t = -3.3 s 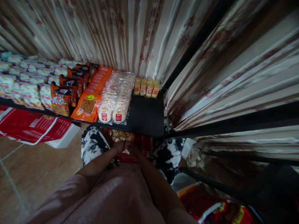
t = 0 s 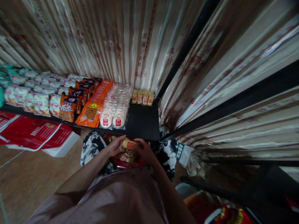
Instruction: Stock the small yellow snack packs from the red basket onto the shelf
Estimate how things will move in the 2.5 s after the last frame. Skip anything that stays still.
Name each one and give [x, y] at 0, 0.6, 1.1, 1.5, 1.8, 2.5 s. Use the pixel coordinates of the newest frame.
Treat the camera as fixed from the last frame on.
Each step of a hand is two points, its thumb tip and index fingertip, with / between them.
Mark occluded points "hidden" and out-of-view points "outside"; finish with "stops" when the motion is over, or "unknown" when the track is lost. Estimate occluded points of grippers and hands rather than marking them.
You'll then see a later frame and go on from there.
small yellow snack pack: [129, 145] [131, 141] [134, 138] [135, 134] [135, 130] [137, 123]
right hand: [134, 146]/[134, 141] [135, 139]/[136, 132] [135, 134]/[136, 126] [136, 131]/[137, 122] [136, 129]/[138, 121] [136, 127]/[137, 125]

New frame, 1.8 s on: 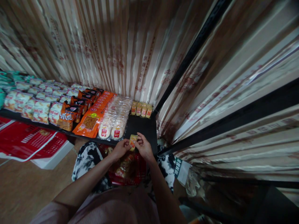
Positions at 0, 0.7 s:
small yellow snack pack: [133, 142] [135, 136]
left hand: [134, 146]/[133, 144] [134, 140]/[134, 137]

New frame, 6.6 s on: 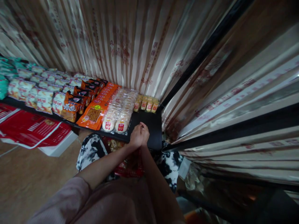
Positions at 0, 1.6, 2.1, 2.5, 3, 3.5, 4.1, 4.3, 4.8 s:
small yellow snack pack: hidden hidden hidden hidden [128, 155] [129, 153] [131, 149] [134, 148] [136, 145]
right hand: [141, 129]/[139, 124] [129, 158]/[126, 156] unknown

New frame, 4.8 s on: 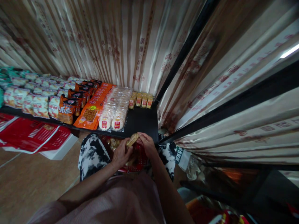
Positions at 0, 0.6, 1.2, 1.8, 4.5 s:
small yellow snack pack: [133, 140] [132, 137] [134, 135] [135, 136] [138, 107]
left hand: [131, 147]/[130, 139] [131, 140]/[132, 141] [130, 134]/[130, 135] [133, 134]/[134, 127] [140, 111]/[142, 108]
right hand: [139, 134]/[137, 134] [137, 134]/[137, 131] [139, 135]/[139, 131] [136, 141]/[138, 131] [140, 112]/[140, 108]

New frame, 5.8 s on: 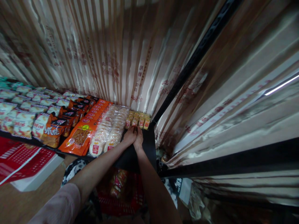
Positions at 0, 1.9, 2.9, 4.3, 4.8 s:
left hand: [135, 132]/[136, 128] [135, 145]/[137, 143] [125, 182]/[128, 179] unknown
right hand: [136, 133]/[137, 127] [135, 144]/[134, 137] [125, 179]/[122, 171] [120, 187]/[120, 187] unknown

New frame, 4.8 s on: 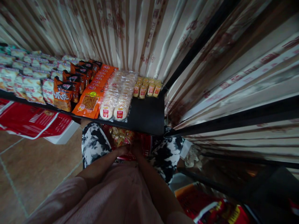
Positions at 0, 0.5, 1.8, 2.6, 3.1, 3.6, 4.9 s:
small yellow snack pack: hidden hidden [128, 139] [129, 139] [132, 136] [136, 131] [145, 117]

